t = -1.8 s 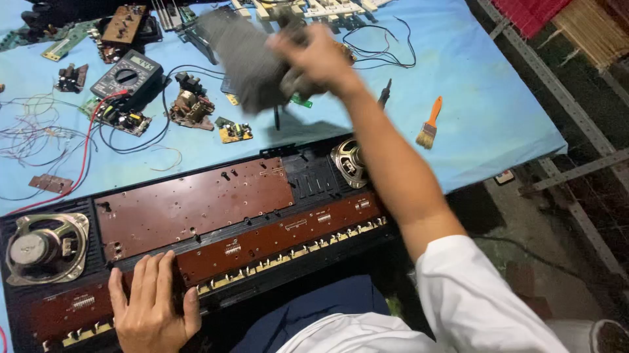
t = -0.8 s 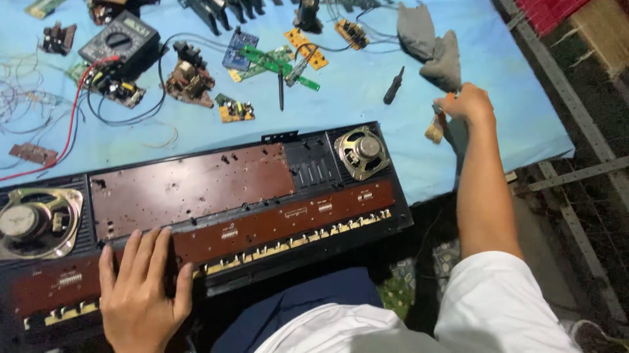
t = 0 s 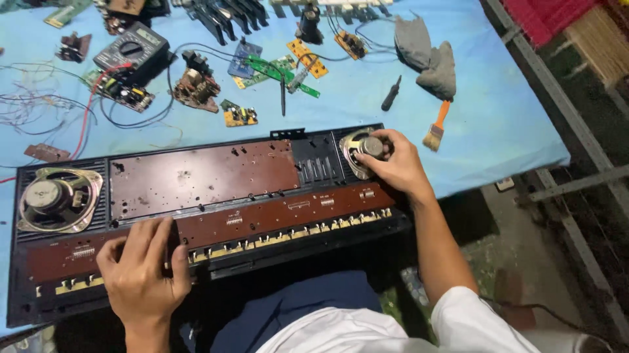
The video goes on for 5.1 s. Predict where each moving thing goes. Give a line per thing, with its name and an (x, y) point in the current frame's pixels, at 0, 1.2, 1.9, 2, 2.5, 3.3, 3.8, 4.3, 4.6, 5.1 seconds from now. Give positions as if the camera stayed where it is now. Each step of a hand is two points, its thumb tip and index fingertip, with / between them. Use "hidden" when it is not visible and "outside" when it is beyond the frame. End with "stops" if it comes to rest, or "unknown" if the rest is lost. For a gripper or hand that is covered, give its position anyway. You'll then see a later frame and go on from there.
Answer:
orange-handled paintbrush: (437, 126) (437, 126) (422, 118) (409, 131) (326, 145) (364, 84) (434, 138) (429, 137) stops
opened black electronic keyboard with speakers: (208, 210) (202, 201) (205, 200) (209, 197) (218, 204) (216, 203) (222, 215) (215, 205) (218, 209) (217, 225)
left hand: (181, 241)/(169, 216) (168, 235)/(166, 218) (177, 231)/(165, 208) (186, 227)/(173, 209) (175, 237)/(159, 217) (155, 252)/(143, 237) outside (22, 270)/outside (27, 276)/(1, 275) (122, 261)/(96, 255)
right hand: (361, 159)/(371, 138) (425, 157)/(434, 145) (416, 125)/(415, 127) (398, 141)/(402, 136) (321, 155)/(329, 147) (359, 80)/(361, 84) (434, 131)/(458, 128) (391, 154)/(393, 154) (394, 156)/(399, 156) (337, 107)/(337, 92)

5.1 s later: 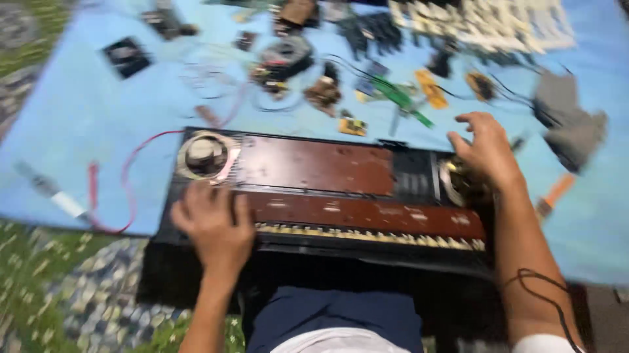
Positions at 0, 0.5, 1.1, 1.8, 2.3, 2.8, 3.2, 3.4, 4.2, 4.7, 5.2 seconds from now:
opened black electronic keyboard with speakers: (314, 199) (316, 209) (313, 217) stops
clear-handled screwdriver: (424, 100) (427, 104) (435, 71) (256, 96) (228, 115) (229, 111) (228, 116) (229, 114) (229, 123) (237, 114) (237, 111)
left hand: (243, 198)/(229, 186) (263, 204)/(254, 188) (260, 203)/(254, 191) (257, 198)/(253, 184) stops
right hand: (453, 135)/(458, 121) (438, 106)/(432, 98) (421, 80)/(439, 53) (244, 114)/(242, 74) (219, 126)/(200, 95) (218, 118)/(206, 92) (218, 122)/(206, 99) (220, 117)/(207, 96) (214, 115)/(210, 105) (224, 104)/(227, 95) (232, 108)/(239, 95)

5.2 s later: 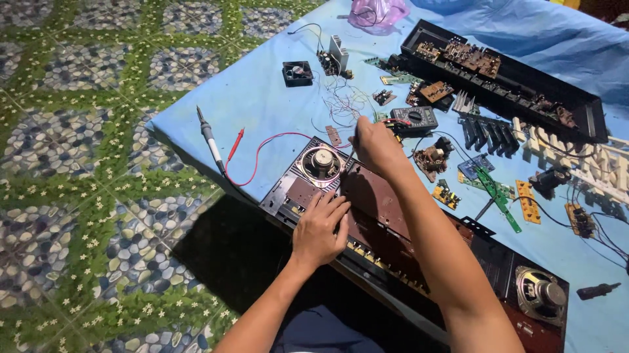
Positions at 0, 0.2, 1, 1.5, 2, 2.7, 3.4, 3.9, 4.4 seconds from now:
clear-handled screwdriver: (355, 145) (354, 147) (466, 9) (456, 21) (462, 43) (399, 112) (378, 131) (367, 137) (365, 138)
left hand: (346, 214)/(349, 203) (346, 213)/(349, 203) (343, 219)/(347, 205) (343, 220)/(346, 205) (97, 285)/(104, 251) (335, 207)/(332, 178) (338, 212)/(338, 196) stops
right hand: (353, 141)/(363, 135) (354, 145)/(357, 132) (497, 27)/(500, 21) (487, 35)/(501, 21) (492, 56)/(496, 46) (384, 113)/(402, 95) (368, 132)/(376, 116) (358, 138)/(361, 124) (357, 141)/(360, 127)

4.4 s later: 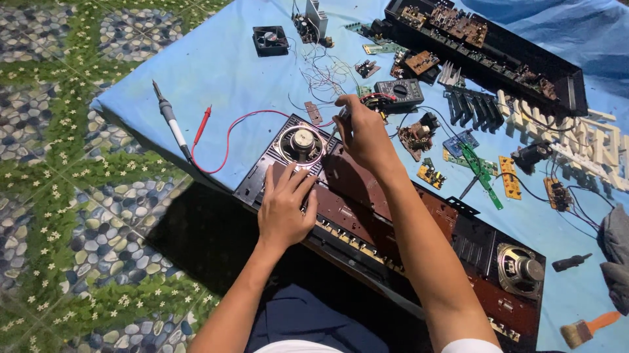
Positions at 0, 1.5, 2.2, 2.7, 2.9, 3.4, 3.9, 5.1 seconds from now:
clear-handled screwdriver: (344, 116) (339, 126) stops
right hand: (336, 118)/(338, 103) (336, 124)/(341, 115) (337, 129)/(341, 115) (338, 130)/(343, 116) (340, 132)/(342, 115) (336, 131)/(341, 116) (338, 135)/(338, 118) (338, 137)/(337, 115)

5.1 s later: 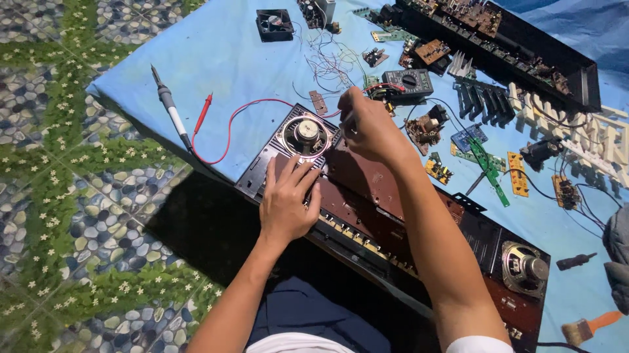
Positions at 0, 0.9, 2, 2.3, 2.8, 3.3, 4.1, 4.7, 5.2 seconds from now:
opened black electronic keyboard with speakers: (390, 221) (390, 221) (390, 221) (390, 221) (390, 221) (390, 221) (387, 224) (386, 234) (386, 230)
clear-handled screwdriver: (347, 119) (374, 101) (338, 123) (335, 121) (335, 118) hidden hidden (356, 118) (322, 94)
left hand: (317, 186)/(320, 171) (318, 187)/(321, 171) (316, 186)/(319, 170) (316, 186)/(319, 171) (316, 186)/(319, 171) (316, 186)/(319, 170) (324, 197)/(320, 179) (325, 199)/(323, 184) (321, 200)/(322, 184)
right hand: (345, 127)/(345, 104) (359, 103)/(370, 91) (330, 127)/(331, 124) (332, 124)/(334, 121) (336, 122)/(337, 119) (347, 123)/(347, 116) (361, 149)/(361, 144) (351, 121)/(348, 117) (310, 87)/(314, 89)

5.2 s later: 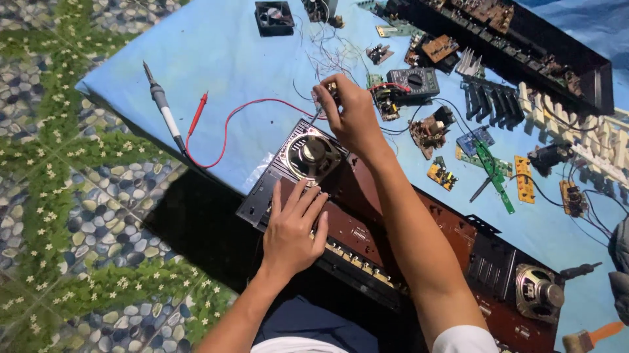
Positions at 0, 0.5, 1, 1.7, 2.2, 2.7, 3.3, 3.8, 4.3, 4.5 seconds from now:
right hand: (314, 91)/(319, 93) (313, 95)/(320, 96) (313, 95)/(320, 97) (315, 98)/(323, 93) (318, 106)/(322, 87) (318, 109)/(320, 89) (319, 109)/(322, 91) (317, 110)/(319, 90) (322, 103)/(324, 84) (329, 100)/(331, 85)

